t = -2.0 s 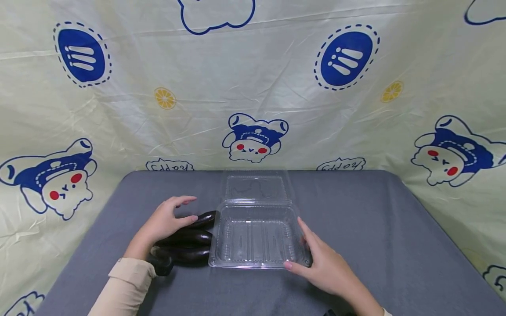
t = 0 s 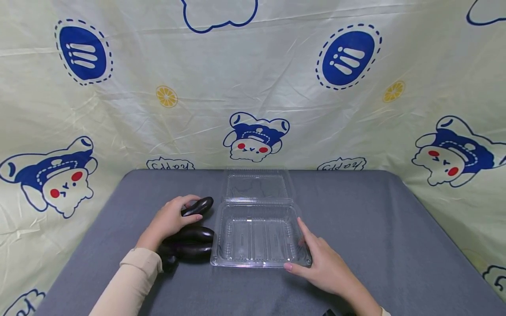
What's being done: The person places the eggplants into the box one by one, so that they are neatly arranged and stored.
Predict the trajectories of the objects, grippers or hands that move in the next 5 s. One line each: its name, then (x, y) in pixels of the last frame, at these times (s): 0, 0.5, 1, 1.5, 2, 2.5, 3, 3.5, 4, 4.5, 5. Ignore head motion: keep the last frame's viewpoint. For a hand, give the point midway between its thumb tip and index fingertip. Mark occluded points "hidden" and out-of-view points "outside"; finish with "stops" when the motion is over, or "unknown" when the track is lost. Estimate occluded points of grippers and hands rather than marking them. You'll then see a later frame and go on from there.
slender purple eggplant: (188, 212) (200, 205) (227, 205) (257, 210) (261, 216) (261, 222) (262, 223) (263, 224) (264, 224) (261, 227) (259, 227)
left hand: (212, 207) (226, 202) (253, 205) (281, 213) (286, 218) (284, 223) (285, 225) (286, 225) (284, 224) (280, 223) (261, 211)

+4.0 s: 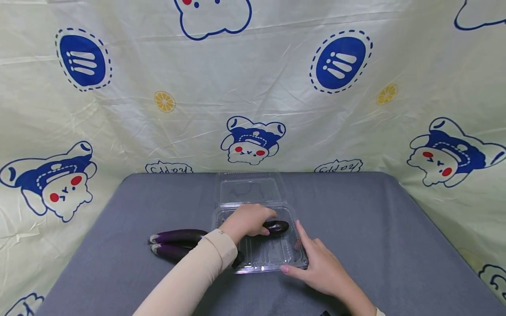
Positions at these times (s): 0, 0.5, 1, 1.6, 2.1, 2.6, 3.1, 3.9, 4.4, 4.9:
slender purple eggplant: (181, 236) (181, 236) (181, 236) (181, 236) (181, 236) (183, 237) (184, 234) (184, 231) (181, 219) (194, 207)
left hand: (281, 225) (277, 225) (257, 212) (221, 211) (212, 228) (213, 233) (212, 232) (212, 231) (209, 220) (222, 208)

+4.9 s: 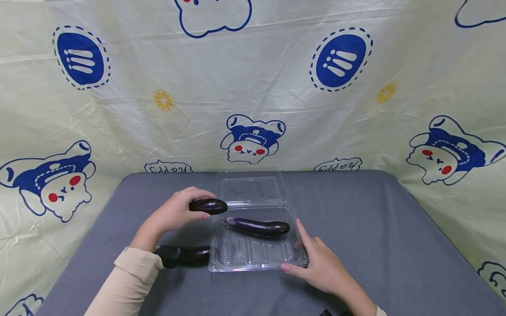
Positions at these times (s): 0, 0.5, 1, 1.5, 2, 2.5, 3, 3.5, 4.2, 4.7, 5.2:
slender purple eggplant: (195, 206) (244, 217) (254, 224) (258, 233) (260, 235) (261, 239) (261, 238) (259, 242) stops
left hand: (222, 208) (271, 222) (278, 230) (279, 238) (284, 240) (285, 244) (284, 242) (283, 234) (241, 210) (218, 224) (211, 249)

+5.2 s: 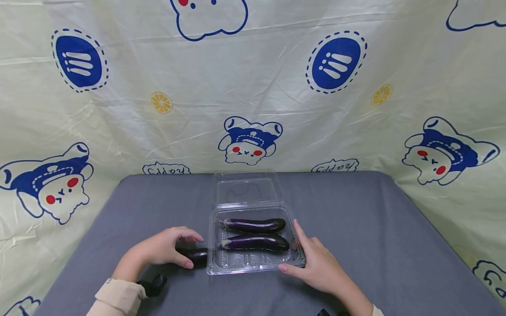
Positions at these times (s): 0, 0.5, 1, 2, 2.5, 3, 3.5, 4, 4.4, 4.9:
slender purple eggplant: (180, 256) (181, 255) (179, 259) (208, 237) (242, 250) (259, 249) (258, 252) stops
left hand: (209, 250) (210, 258) (207, 258) (237, 235) (270, 250) (287, 247) (286, 249) stops

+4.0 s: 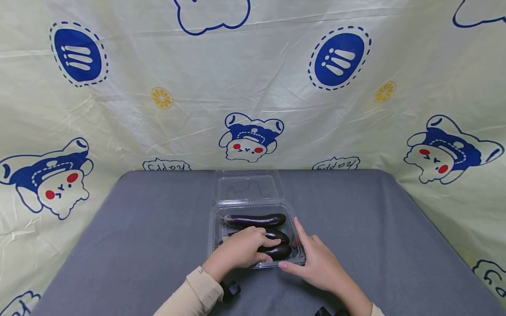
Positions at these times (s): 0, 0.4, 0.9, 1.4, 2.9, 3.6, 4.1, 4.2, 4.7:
left hand: (285, 250) (285, 250) (284, 250) (272, 237) (226, 199) (225, 196) (224, 192) (224, 191) (224, 196)
right hand: (294, 236) (294, 236) (294, 236) (295, 236) (296, 197) (291, 189) (291, 187) (291, 187) (293, 194)

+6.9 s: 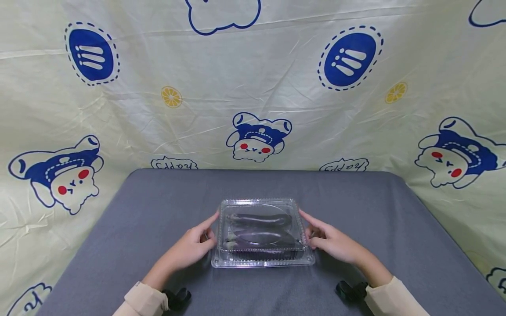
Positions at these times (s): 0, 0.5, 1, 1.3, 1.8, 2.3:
left hand: (228, 223) (227, 234) stops
right hand: (310, 222) (312, 233) stops

